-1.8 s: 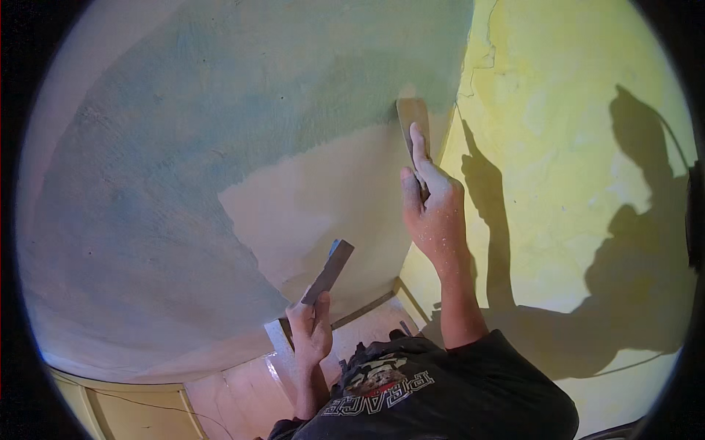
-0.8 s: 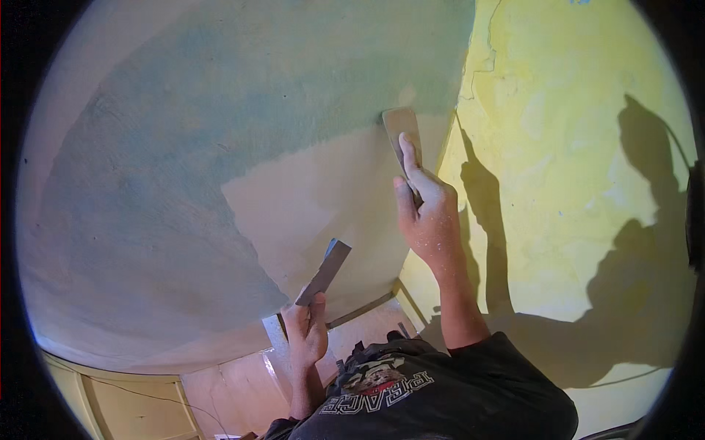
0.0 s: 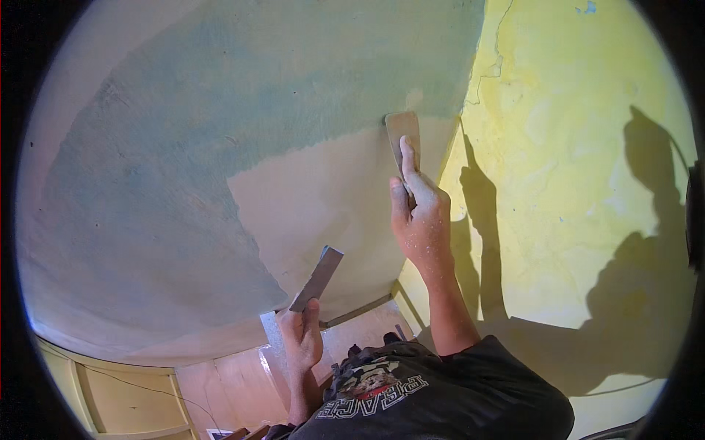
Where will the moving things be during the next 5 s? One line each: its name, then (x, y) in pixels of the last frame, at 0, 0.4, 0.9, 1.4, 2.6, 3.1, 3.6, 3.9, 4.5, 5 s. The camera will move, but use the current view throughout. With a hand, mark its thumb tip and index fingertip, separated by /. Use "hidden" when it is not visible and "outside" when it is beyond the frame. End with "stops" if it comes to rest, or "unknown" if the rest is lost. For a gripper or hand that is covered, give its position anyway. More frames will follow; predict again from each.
putty knife with yellow handle: (405, 164) (413, 163) (416, 164) (415, 159) (417, 155) (418, 155) (419, 153) (422, 158) (422, 152) (414, 152)
right hand: (396, 180)/(405, 138) (405, 178)/(414, 138) (409, 179)/(418, 140) (406, 177)/(418, 139) (404, 173)/(422, 136) (404, 173)/(422, 135) (411, 172)/(425, 134) (417, 174)/(426, 137) (414, 170)/(425, 135) (411, 167)/(421, 130)

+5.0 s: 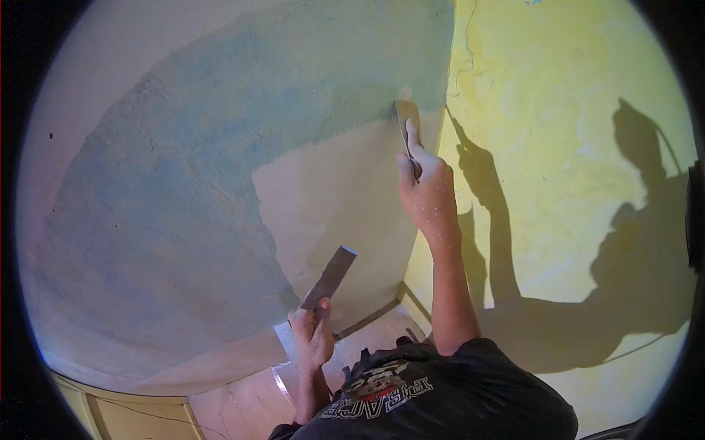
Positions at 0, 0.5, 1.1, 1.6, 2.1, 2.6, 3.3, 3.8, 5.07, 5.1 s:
putty knife with yellow handle: (411, 145) (413, 140) (419, 140) (418, 141) (417, 144) (411, 143) (412, 143) (414, 140) (420, 133) (422, 131)
sheet of sandpaper: (328, 278) (312, 176) (314, 147) (311, 149) (313, 154) (318, 152) (317, 149) (315, 149) (323, 147) (324, 146)
left hand: (325, 297)/(328, 293) (309, 214)/(322, 176) (304, 179)/(319, 146) (304, 185)/(318, 152) (308, 186)/(321, 157) (313, 186)/(325, 153) (314, 182)/(324, 152) (312, 190)/(323, 156) (317, 181)/(328, 151) (316, 181)/(326, 151)
right hand: (409, 158)/(415, 126) (412, 154)/(417, 127) (413, 156)/(417, 136) (413, 157)/(418, 146) (417, 157)/(421, 127) (407, 156)/(418, 131) (408, 156)/(414, 145) (410, 153)/(416, 136) (408, 152)/(411, 145) (409, 149)/(412, 145)

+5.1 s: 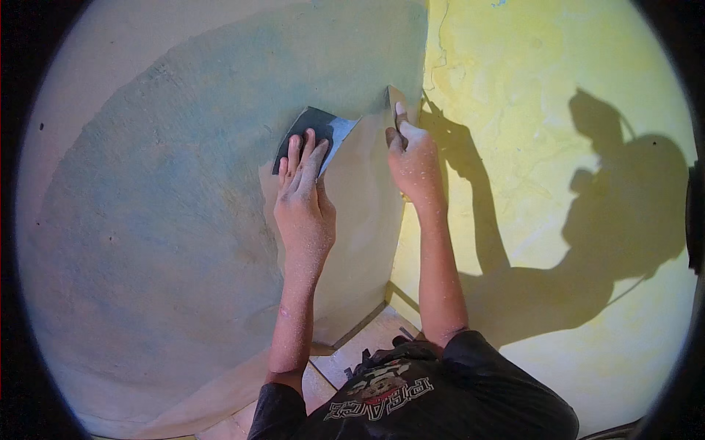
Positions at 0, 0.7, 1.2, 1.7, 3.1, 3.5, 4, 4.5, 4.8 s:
putty knife with yellow handle: (399, 123) (433, 221) (416, 264) (396, 267) (353, 321) (345, 327) (360, 307) (380, 304) (377, 292)
sheet of sandpaper: (314, 141) (333, 247) (332, 285) (330, 278) (280, 325) (291, 319) (300, 308) (320, 305) (321, 308)
left hand: (308, 175)/(316, 145) (333, 265)/(332, 259) (337, 300)/(336, 290) (332, 293)/(333, 291) (280, 342)/(288, 336) (292, 337)/(294, 326) (302, 324)/(301, 318) (325, 319)/(323, 314) (323, 323)/(322, 317)
right hand: (389, 139)/(390, 137) (423, 226)/(412, 204) (410, 273)/(400, 271) (391, 268)/(396, 278) (353, 315)/(368, 325) (344, 325)/(357, 331) (357, 308)/(370, 315) (369, 306)/(386, 314) (370, 292)/(388, 301)

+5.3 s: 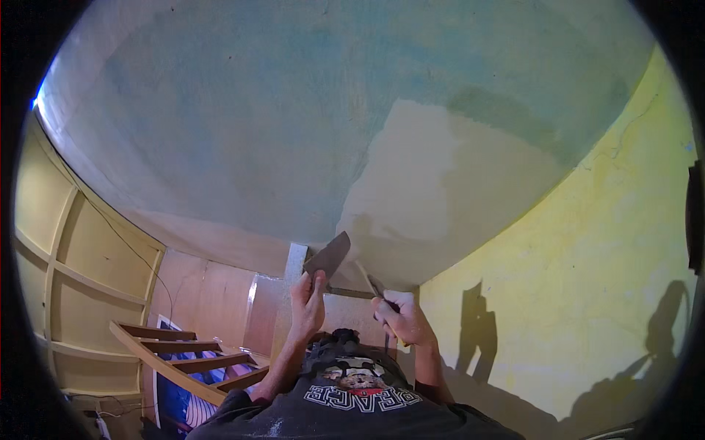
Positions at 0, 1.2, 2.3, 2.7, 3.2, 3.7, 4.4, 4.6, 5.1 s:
putty knife with yellow handle: (381, 295) (382, 320) (370, 302) (363, 300) (378, 311) (382, 320) (499, 249) (533, 203) (521, 186)
sheet of sandpaper: (328, 258) (357, 264) (323, 257) (308, 258) (345, 266) (350, 267) (333, 249) (325, 240) (329, 240)
left hand: (321, 273)/(327, 267) (341, 273)/(352, 270) (307, 265)/(323, 261) (292, 269)/(306, 260) (326, 277)/(330, 275) (334, 276)/(341, 273) (314, 245)/(323, 249) (304, 239)/(314, 242) (305, 239)/(318, 240)
right hand: (373, 301)/(379, 316) (370, 317)/(373, 314) (352, 301)/(357, 318) (371, 293)/(355, 304) (372, 314)/(370, 323) (376, 322)/(380, 335) (487, 254)/(509, 229) (523, 210)/(544, 184) (505, 199)/(531, 168)

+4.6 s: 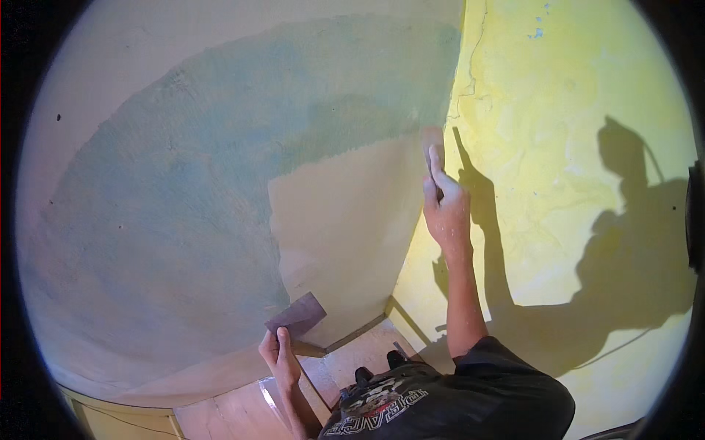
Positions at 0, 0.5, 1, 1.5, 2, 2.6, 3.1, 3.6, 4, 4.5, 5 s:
putty knife with yellow handle: (434, 170) (417, 166) (418, 162) (417, 169) (420, 172) (423, 167) (418, 167) (417, 168) (436, 191) (413, 183) (408, 182)
left hand: (282, 327)/(290, 324) (284, 326)/(293, 320) (281, 318)/(290, 310) (276, 320)/(286, 315) (277, 316)/(288, 316) (273, 317)/(283, 316) (270, 317)/(279, 324) (273, 317)/(284, 317) (278, 316)/(288, 316) (277, 343)/(284, 332) (274, 342)/(283, 332)
right hand: (430, 181)/(433, 150) (412, 184)/(417, 148) (409, 183)/(417, 146) (411, 191)/(415, 152) (415, 191)/(419, 152) (417, 183)/(423, 154) (417, 182)/(421, 151) (414, 181)/(418, 147) (437, 175)/(411, 166) (411, 160)/(381, 171) (406, 158)/(381, 181)

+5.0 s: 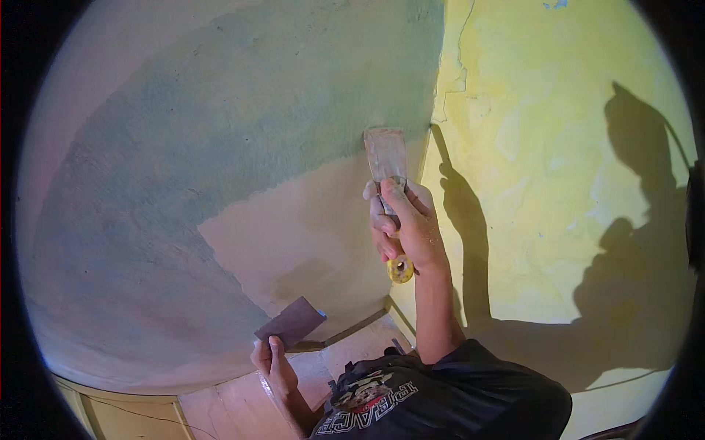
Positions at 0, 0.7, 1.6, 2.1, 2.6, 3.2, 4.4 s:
putty knife with yellow handle: (391, 198) (389, 197) (399, 187) (395, 183) (395, 171) (394, 186) (406, 181)
sheet of sandpaper: (292, 323) (293, 322) (297, 317) (300, 314) (306, 312) stops
left hand: (270, 338)/(280, 328) (273, 334)/(283, 329) (275, 328)/(285, 327) (278, 326)/(288, 319) (282, 322)/(292, 318) stops
right hand: (389, 176)/(366, 196) (387, 173)/(370, 195) (396, 163)/(386, 191) (391, 158)/(382, 188) (388, 147)/(379, 175) (387, 158)/(379, 184) (405, 156)/(398, 181)

